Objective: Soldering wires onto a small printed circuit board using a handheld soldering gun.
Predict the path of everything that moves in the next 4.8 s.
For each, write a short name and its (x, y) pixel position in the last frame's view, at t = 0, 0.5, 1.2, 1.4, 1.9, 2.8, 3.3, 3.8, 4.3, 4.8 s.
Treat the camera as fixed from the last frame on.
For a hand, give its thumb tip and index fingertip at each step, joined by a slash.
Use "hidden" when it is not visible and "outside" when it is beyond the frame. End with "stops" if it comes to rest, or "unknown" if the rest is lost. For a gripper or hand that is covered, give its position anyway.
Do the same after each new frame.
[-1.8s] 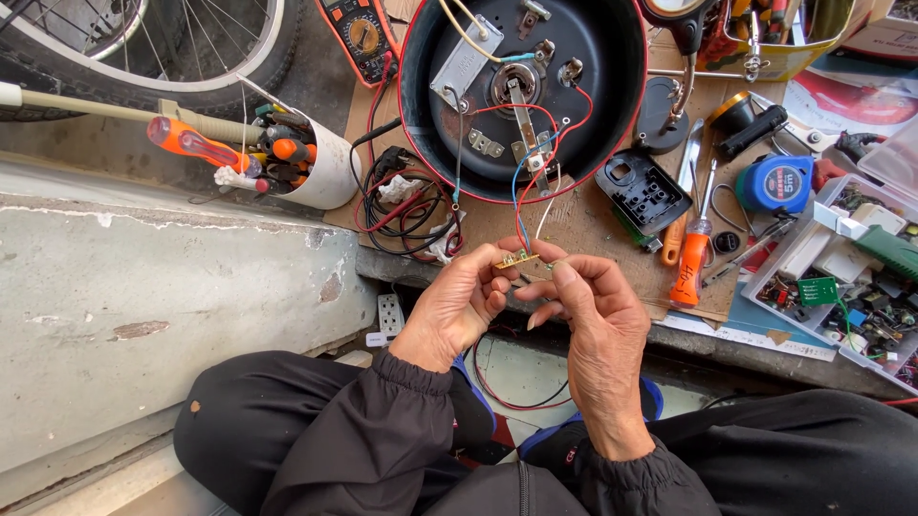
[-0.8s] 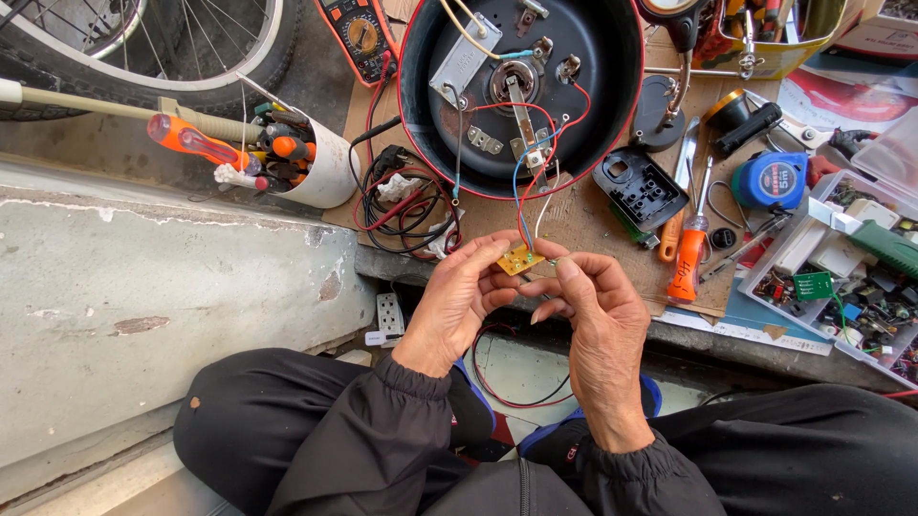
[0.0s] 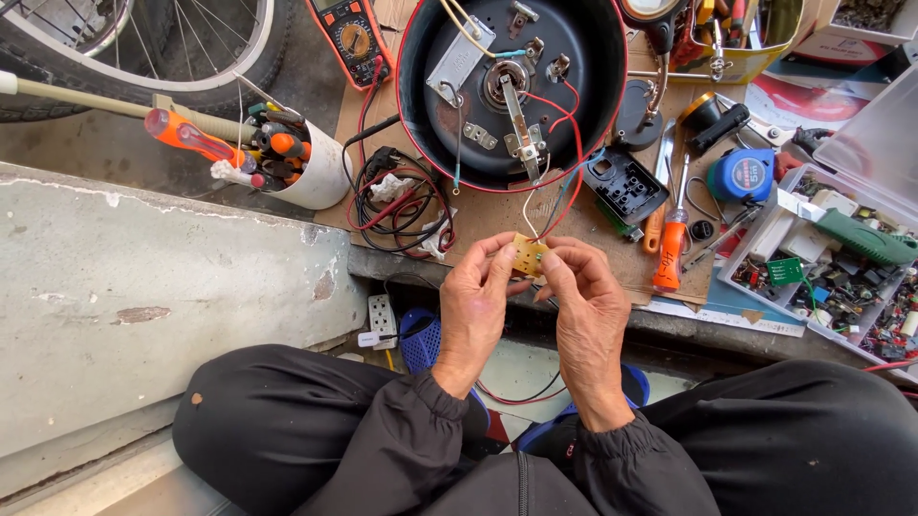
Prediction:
left hand: (510, 247)/(516, 234) (506, 253)/(508, 227) (513, 255)/(520, 240) (519, 259)/(524, 245) (521, 262)/(526, 248) (531, 266)/(536, 242) stops

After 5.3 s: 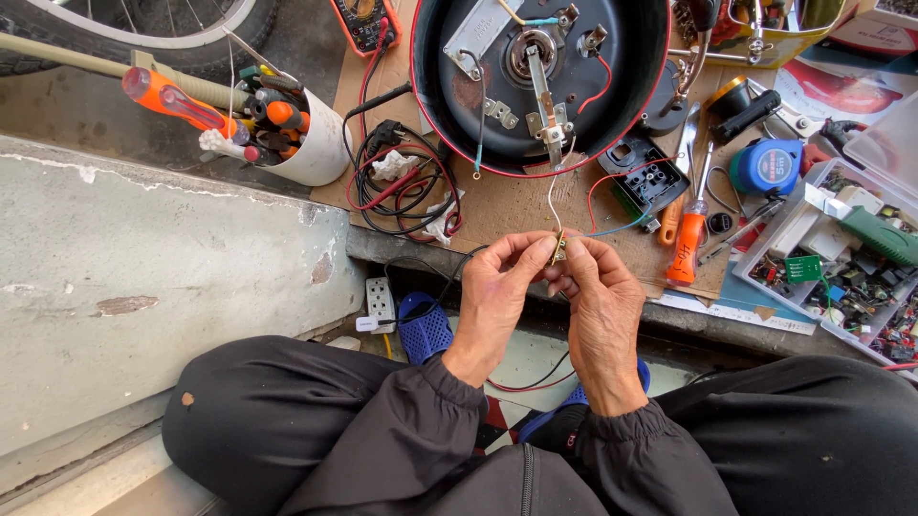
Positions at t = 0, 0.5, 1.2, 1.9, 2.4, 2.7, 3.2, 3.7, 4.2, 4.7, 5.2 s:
left hand: (552, 243)/(555, 235) (553, 244)/(555, 242) (556, 244)/(548, 234) (555, 240)/(541, 229) (556, 240)/(541, 228) (556, 241)/(540, 229) (559, 245)/(548, 224) (559, 245)/(549, 223) (557, 244)/(556, 217) (547, 241)/(551, 210) (533, 240)/(547, 210)
right hand: (572, 242)/(564, 242) (574, 244)/(566, 244) (571, 244)/(566, 235) (571, 245)/(559, 233) (570, 246)/(562, 235) (571, 245)/(566, 234) (572, 245)/(570, 234) (572, 246)/(567, 235) (573, 246)/(570, 234) (580, 243)/(573, 227) (583, 245)/(577, 225)

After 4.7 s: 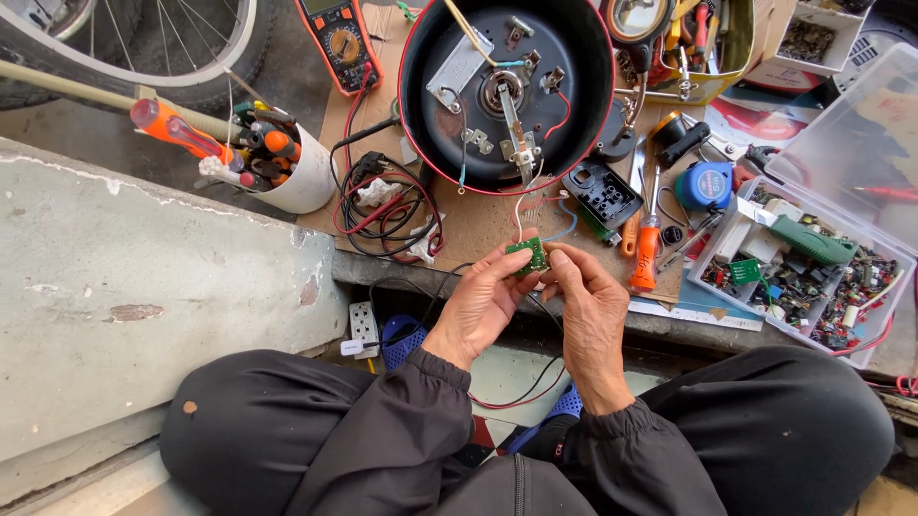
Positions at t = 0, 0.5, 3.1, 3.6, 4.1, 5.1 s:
small green and yellow circuit board with wires: (526, 257) (533, 257) (552, 241) (552, 240) (551, 240) (559, 249)
left hand: (527, 255)/(529, 228) (514, 257)/(526, 230) (548, 242)/(557, 214) (547, 242)/(557, 214) (548, 241)/(557, 213) (556, 251)/(564, 225)

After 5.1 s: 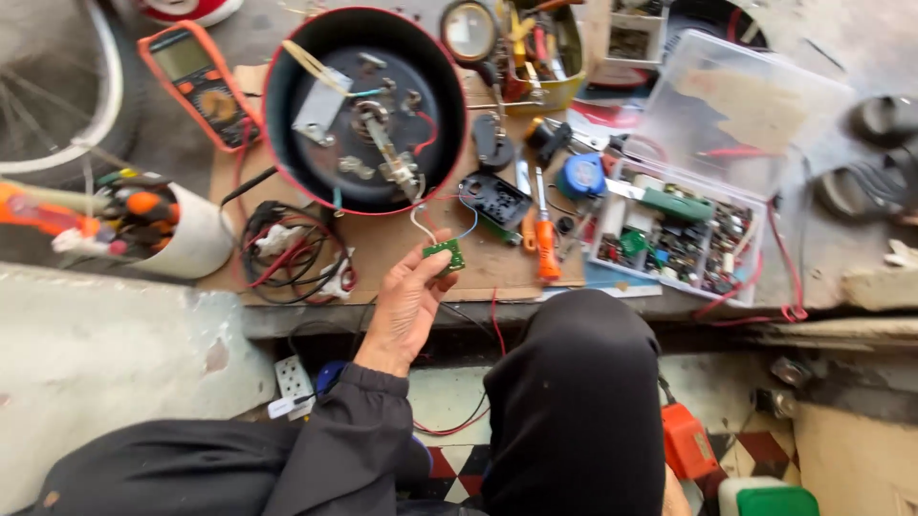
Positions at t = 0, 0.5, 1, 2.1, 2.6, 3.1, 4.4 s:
small green and yellow circuit board with wires: (445, 257) (427, 251) (416, 252) stops
orange soldering gun: hidden (766, 442) (785, 236) (536, 297) (535, 297) (533, 296) (544, 299)
left hand: (441, 259)/(446, 233) (427, 250)/(429, 229) (417, 251)/(418, 230) (422, 257)/(420, 232) stops

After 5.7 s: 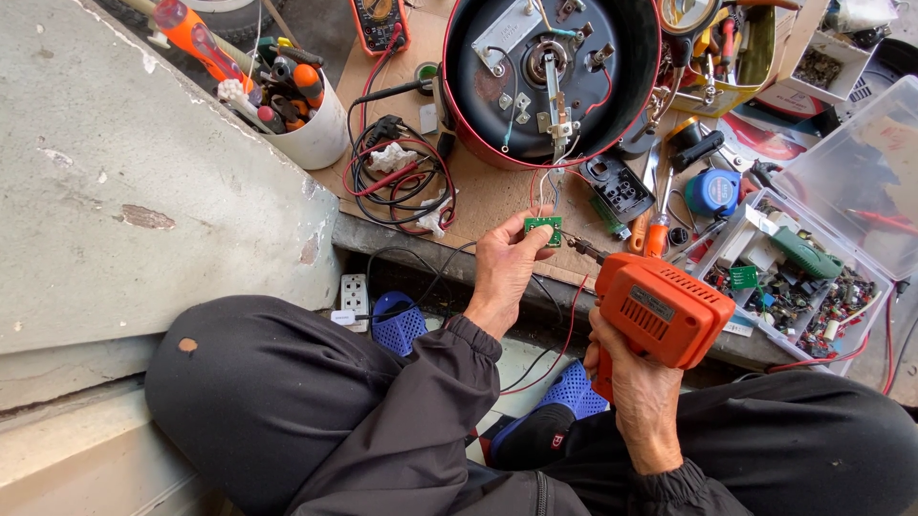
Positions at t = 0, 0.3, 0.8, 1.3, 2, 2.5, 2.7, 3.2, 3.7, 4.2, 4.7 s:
small green and yellow circuit board with wires: (542, 232) (541, 232) (545, 234) (541, 233) (552, 233) (566, 238) stops
orange soldering gun: (661, 310) (660, 309) (712, 321) (747, 329) (750, 328) (730, 335) (715, 338) (682, 340) (672, 336) (668, 332) (666, 330)
left hand: (548, 234)/(551, 206) (548, 234)/(549, 207) (544, 234)/(551, 209) (538, 231)/(556, 199) (547, 231)/(559, 204) (564, 236)/(569, 217) (562, 241)/(562, 219) (563, 246)/(561, 222) stops
right hand: (600, 321)/(604, 314) (598, 320)/(602, 314) (645, 315)/(657, 299) (678, 313)/(685, 297) (680, 312)/(690, 294) (656, 325)/(658, 313) (642, 332)/(641, 323) (615, 344)/(649, 310) (607, 342)/(644, 305) (605, 336)/(611, 332) (603, 334)/(607, 335)

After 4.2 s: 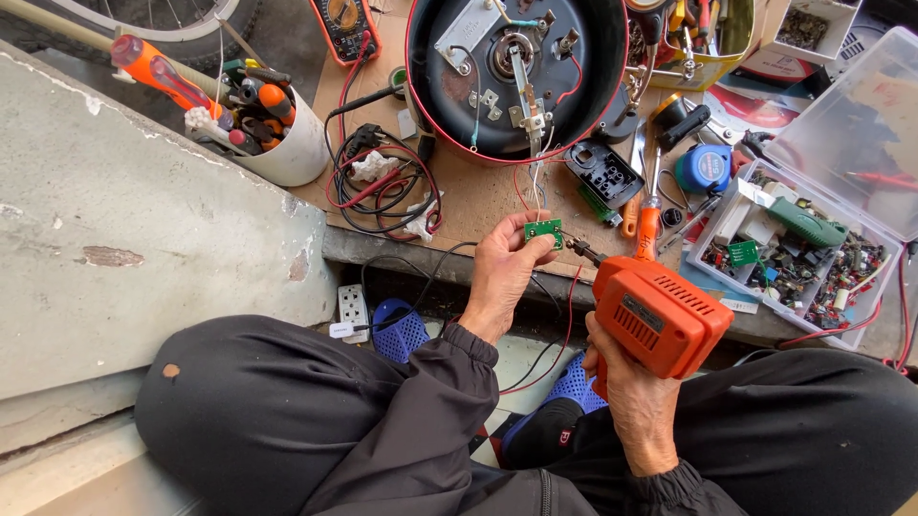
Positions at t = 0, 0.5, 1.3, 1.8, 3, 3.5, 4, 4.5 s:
orange soldering gun: (658, 315) (656, 314) (657, 315) (658, 314) (659, 315) (660, 314) (672, 314) (687, 313)
right hand: (595, 325)/(602, 320) (593, 324)/(598, 323) (595, 325)/(600, 321) (595, 325)/(600, 320) (595, 324)/(611, 301) (596, 325)/(610, 306) (604, 322)/(614, 307) (619, 315)/(633, 298)

